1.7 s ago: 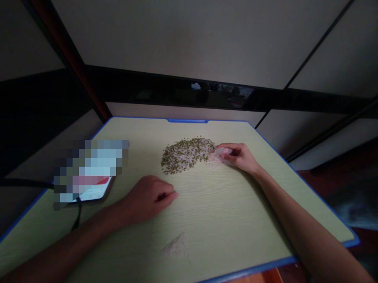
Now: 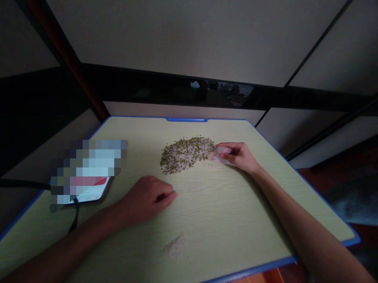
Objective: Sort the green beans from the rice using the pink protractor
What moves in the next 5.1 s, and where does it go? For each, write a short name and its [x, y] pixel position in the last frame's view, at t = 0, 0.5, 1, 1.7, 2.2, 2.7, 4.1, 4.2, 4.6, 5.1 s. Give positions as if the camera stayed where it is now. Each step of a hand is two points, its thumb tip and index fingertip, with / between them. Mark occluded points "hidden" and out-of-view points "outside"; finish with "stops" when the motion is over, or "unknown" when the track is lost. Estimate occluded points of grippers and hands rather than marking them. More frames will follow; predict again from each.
left hand: [174, 194]/[157, 204] [173, 194]/[157, 204] [174, 193]/[157, 204] [174, 194]/[157, 204] [174, 193]/[157, 203] [174, 193]/[157, 203] [173, 193]/[156, 202] [174, 187]/[156, 198] [147, 157]/[141, 173] [149, 157]/[145, 174]

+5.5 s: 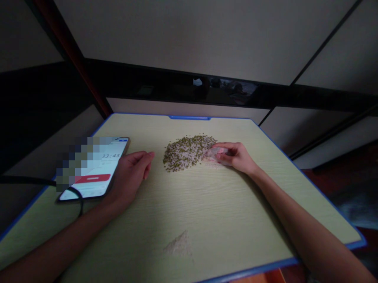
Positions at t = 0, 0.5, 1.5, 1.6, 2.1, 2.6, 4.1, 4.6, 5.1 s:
pink transparent protractor: [214, 155] [211, 163] [214, 156] [214, 156] stops
right hand: [215, 156]/[210, 150] [215, 164]/[208, 158] [216, 158]/[212, 151] stops

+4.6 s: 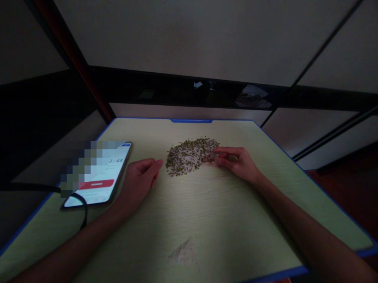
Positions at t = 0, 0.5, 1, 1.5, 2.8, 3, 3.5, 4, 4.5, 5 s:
pink transparent protractor: [215, 158] [215, 157] [214, 156] [215, 157] [214, 157] [214, 158] [211, 159] [212, 160] [211, 159] [208, 170]
right hand: [216, 160]/[211, 153] [218, 159]/[213, 153] [219, 158]/[214, 151] [218, 159]/[212, 152] [217, 159]/[211, 153] [216, 160]/[211, 154] [216, 161]/[210, 155] [215, 163]/[208, 157] [212, 162]/[206, 155] [212, 171]/[203, 164]

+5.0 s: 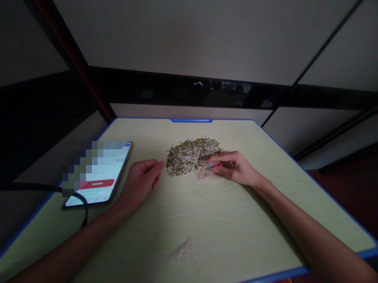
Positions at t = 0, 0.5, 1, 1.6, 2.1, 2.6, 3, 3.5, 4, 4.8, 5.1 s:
pink transparent protractor: [209, 170] [208, 162] [205, 180] [215, 207] [247, 168] [232, 170] [214, 183] [237, 183] [262, 206] [213, 208] [201, 211]
right hand: [213, 171]/[204, 164] [212, 165]/[206, 158] [209, 179]/[199, 174] [214, 206]/[203, 202] [251, 171]/[248, 162] [236, 173]/[234, 164] [219, 188]/[216, 177] [244, 184]/[241, 172] [266, 203]/[271, 202] [216, 207]/[222, 203] [206, 210]/[209, 201]

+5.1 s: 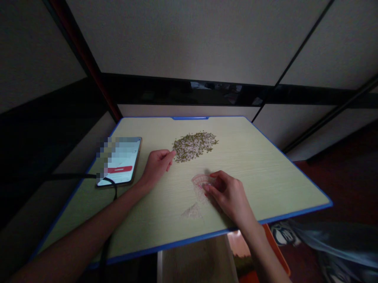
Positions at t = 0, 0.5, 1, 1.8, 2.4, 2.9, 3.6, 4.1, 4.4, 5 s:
pink transparent protractor: [202, 187] [190, 193] [185, 189] [201, 188] [210, 193] [187, 206] [186, 227] [216, 196] [215, 208] [194, 216]
small pile of white rice: [193, 212] [193, 209] [199, 224] [199, 224] [199, 224] [195, 225] [196, 238] [198, 238] [198, 238] [193, 242]
right hand: [206, 185]/[208, 180] [196, 194]/[192, 183] [188, 191]/[180, 181] [200, 195]/[196, 181] [213, 197]/[214, 186] [191, 210]/[184, 198] [188, 229]/[178, 217] [222, 199]/[219, 188] [219, 210]/[217, 200] [199, 220]/[198, 205]

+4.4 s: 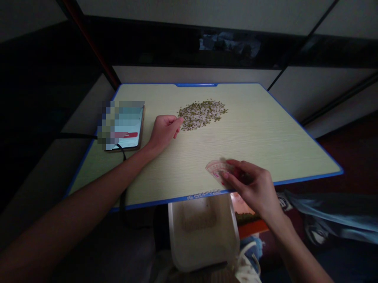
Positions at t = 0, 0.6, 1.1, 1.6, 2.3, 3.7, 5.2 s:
pink transparent protractor: [219, 171] [199, 177] [194, 175] [195, 185] [195, 184] [257, 118] [192, 97]
small pile of white rice: [202, 195] [198, 197] [195, 197] [195, 198] [193, 198] hidden hidden
right hand: [223, 173]/[222, 165] [204, 180]/[203, 169] [199, 175]/[191, 168] [197, 185]/[186, 177] [199, 184]/[188, 174] [260, 118]/[256, 111] [197, 98]/[191, 100]

